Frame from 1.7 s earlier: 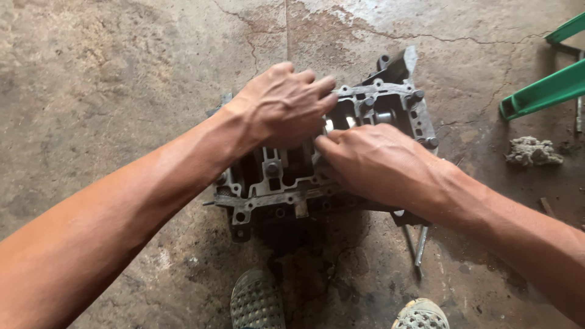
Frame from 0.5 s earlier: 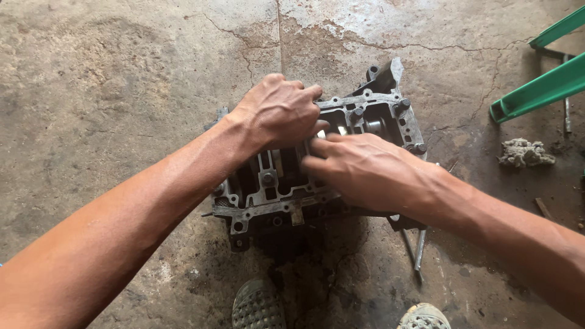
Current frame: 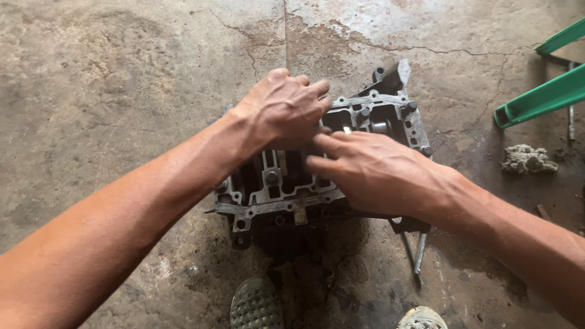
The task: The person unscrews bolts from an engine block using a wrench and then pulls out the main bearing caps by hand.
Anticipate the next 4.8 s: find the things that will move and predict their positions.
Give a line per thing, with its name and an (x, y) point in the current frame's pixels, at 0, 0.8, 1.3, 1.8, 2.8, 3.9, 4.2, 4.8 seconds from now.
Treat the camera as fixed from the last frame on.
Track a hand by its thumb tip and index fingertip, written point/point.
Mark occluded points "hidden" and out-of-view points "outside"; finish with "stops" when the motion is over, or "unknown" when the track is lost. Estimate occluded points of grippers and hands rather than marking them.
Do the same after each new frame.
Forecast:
left hand: (321, 124)/(307, 106) (317, 122)/(304, 111) (325, 128)/(325, 101) (320, 124)/(301, 115) (317, 129)/(307, 108) (323, 114)/(320, 109) (329, 107)/(299, 121) (335, 96)/(312, 114)
right hand: (331, 178)/(303, 160) (339, 177)/(309, 160) (333, 179)/(328, 156) (338, 168)/(331, 160) (332, 173)/(331, 155) (364, 187)/(356, 166) (360, 193)/(359, 178) (339, 201)/(338, 179)

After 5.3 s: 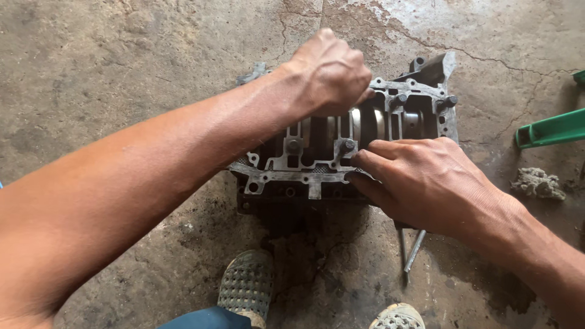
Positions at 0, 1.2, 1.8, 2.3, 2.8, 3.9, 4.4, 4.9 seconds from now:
left hand: (365, 87)/(324, 93) (314, 98)/(277, 89) (297, 86)/(274, 94) (305, 97)/(285, 88) (301, 104)/(281, 95) (305, 106)/(275, 98) (302, 100)/(292, 89) (302, 106)/(273, 94)
right hand: (358, 184)/(361, 165) (297, 149)/(316, 141) (305, 147)/(295, 136) (304, 156)/(294, 136) (299, 146)/(300, 134) (303, 153)/(295, 137) (302, 143)/(287, 129) (295, 150)/(277, 134)

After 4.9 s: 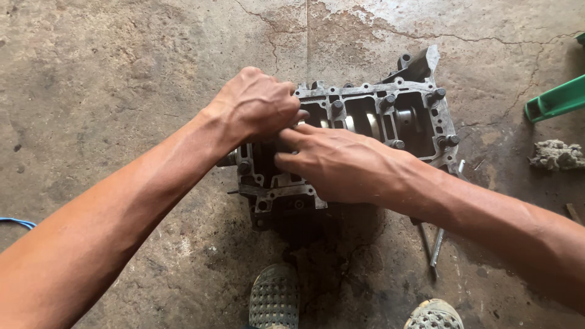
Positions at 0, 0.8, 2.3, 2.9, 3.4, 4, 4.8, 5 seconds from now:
dark steel bearing cap bolt: hidden hidden hidden hidden (288, 146) (295, 161) stops
dark steel bearing cap bolt: hidden hidden hidden (292, 114) (304, 114) stops
left hand: (296, 121)/(267, 115) (299, 121)/(271, 107) (297, 121)/(271, 114) (297, 122)/(293, 109) (309, 130)/(304, 113) (310, 130)/(297, 93) (309, 128)/(298, 91) (310, 126)/(299, 108)
right hand: (291, 165)/(271, 154) (303, 155)/(273, 145) (303, 164)/(271, 156) (311, 156)/(306, 153) (319, 168)/(284, 158) (317, 172)/(328, 158) (315, 173)/(313, 152) (314, 176)/(313, 145)

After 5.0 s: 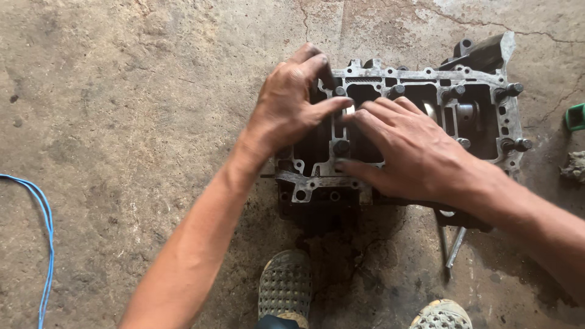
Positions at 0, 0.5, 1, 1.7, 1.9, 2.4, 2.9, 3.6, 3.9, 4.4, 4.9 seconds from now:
dark steel bearing cap bolt: hidden hidden hidden hidden hidden (281, 101) (281, 101) (279, 91) (286, 90) hidden hidden
left hand: (343, 104)/(331, 81) (352, 105)/(336, 55) (345, 109)/(347, 87) (326, 63)/(295, 84) (298, 121)/(282, 107) (286, 160)/(284, 143) (286, 157)/(282, 141) (287, 141)/(274, 120) (296, 150)/(272, 131) (292, 148)/(289, 130) (288, 149)/(287, 133)
right hand: (345, 163)/(347, 127) (348, 161)/(346, 138) (355, 158)/(347, 133) (350, 112)/(368, 101) (323, 92)/(338, 87) (337, 107)/(332, 83) (347, 92)/(359, 92) (277, 98)/(285, 82) (293, 99)/(296, 78) (294, 106)/(289, 90) (285, 105)/(272, 99)

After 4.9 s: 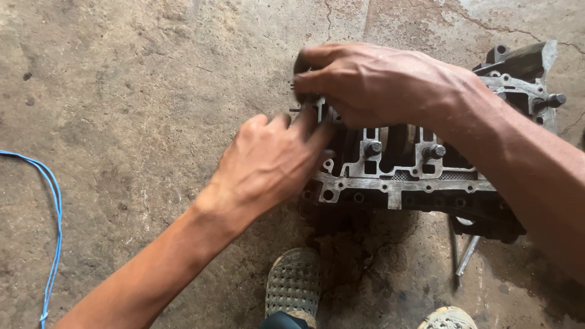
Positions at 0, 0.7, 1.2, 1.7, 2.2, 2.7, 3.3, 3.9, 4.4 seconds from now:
dark steel bearing cap bolt: hidden hidden hidden hidden (337, 94) (335, 109) hidden hidden hidden
left hand: (312, 146)/(311, 129) (317, 132)/(304, 127) (323, 144)/(298, 127) (319, 157)/(313, 127) (324, 156)/(316, 130) (320, 168)/(319, 141) (326, 156)/(313, 138) (326, 164)/(322, 141) (335, 159)/(317, 132)
right hand: (313, 101)/(300, 93) (314, 100)/(309, 90) (322, 97)/(308, 89) (318, 102)/(318, 83) (316, 106)/(309, 93) (324, 109)/(302, 90) (315, 104)/(309, 101) (316, 108)/(319, 94) (323, 109)/(302, 107)

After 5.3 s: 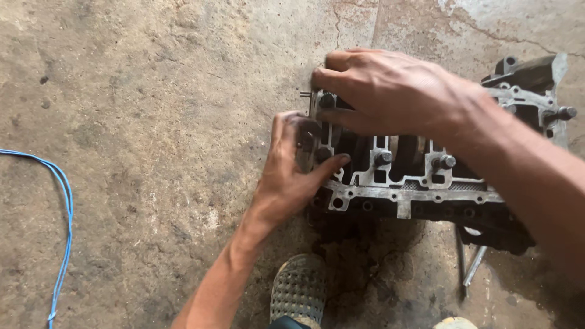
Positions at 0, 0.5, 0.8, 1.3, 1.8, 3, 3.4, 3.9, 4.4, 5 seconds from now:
dark steel bearing cap bolt: (323, 154) (328, 156) (326, 157) (328, 154) (324, 151) (327, 152) (328, 158) (317, 141) hidden hidden
left hand: (343, 160)/(324, 128) (335, 173)/(334, 148) (348, 166)/(323, 129) (336, 173)/(329, 144) (342, 167)/(341, 145) (334, 164)/(325, 152) (337, 172)/(328, 154) (327, 200)/(278, 117) (331, 204)/(318, 116) (326, 122)/(350, 135)
right hand: (330, 110)/(327, 95) (340, 106)/(339, 101) (331, 110)/(334, 96) (333, 107)/(336, 107) (326, 107)/(304, 97) (411, 52)/(402, 78) (377, 140)/(383, 129) (343, 163)/(322, 160) (372, 152)/(346, 139) (384, 122)/(382, 115)

